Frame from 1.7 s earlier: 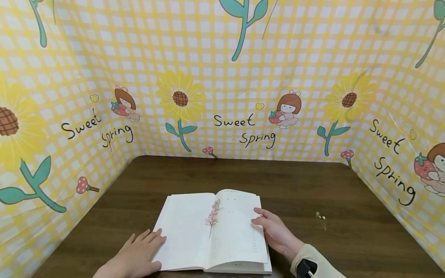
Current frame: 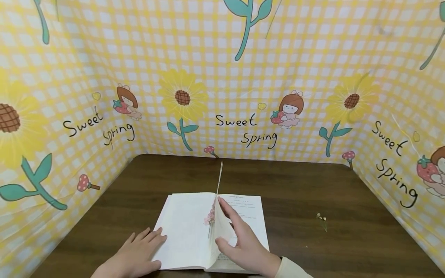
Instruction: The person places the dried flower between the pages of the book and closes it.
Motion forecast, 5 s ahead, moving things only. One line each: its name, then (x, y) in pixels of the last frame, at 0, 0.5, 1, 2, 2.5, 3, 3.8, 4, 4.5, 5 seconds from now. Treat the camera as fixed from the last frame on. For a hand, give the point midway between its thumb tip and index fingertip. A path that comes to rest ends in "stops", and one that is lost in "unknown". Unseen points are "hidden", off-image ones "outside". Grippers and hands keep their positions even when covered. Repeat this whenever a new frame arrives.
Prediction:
left hand: (159, 249) (157, 249) (149, 245) (155, 239) (159, 248) (158, 250) (160, 248) stops
right hand: (210, 217) (191, 233) (184, 250) (176, 269) (177, 268) (179, 269) (213, 249) (227, 237) (276, 207) (313, 205)

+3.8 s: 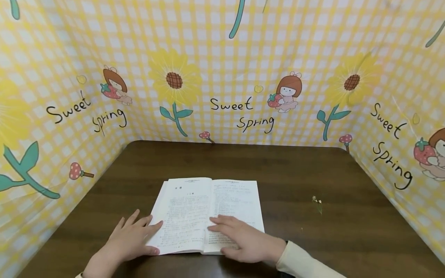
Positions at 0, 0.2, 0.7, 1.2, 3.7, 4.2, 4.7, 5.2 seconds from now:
small white dried flower sprig: (318, 203) (318, 203) (318, 203) (318, 203) (313, 201) (313, 196) (307, 194) (295, 191)
right hand: (209, 236) (223, 224) (272, 193) (309, 191) (311, 207) (310, 203) (303, 197) (290, 196)

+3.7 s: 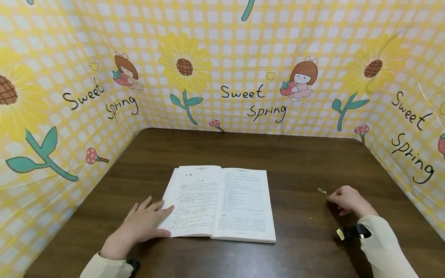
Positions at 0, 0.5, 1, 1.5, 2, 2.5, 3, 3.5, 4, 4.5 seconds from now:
small white dried flower sprig: (324, 193) (324, 189) (318, 186) (305, 183) (293, 183) (278, 184) (259, 186) (238, 191) (235, 194) (236, 196)
right hand: (321, 200) (320, 195) (313, 189) (300, 188) (288, 190) (273, 191) (253, 193) (234, 197) stops

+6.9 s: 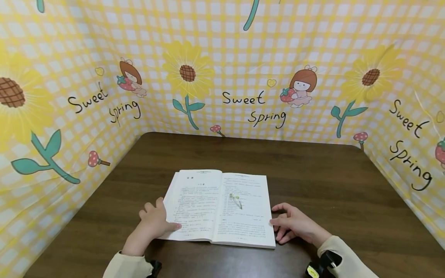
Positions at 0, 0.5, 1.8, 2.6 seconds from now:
book with pink cover: (218, 208) (218, 207) (238, 205) (245, 205)
left hand: (163, 211) (164, 211) (212, 193) (245, 225)

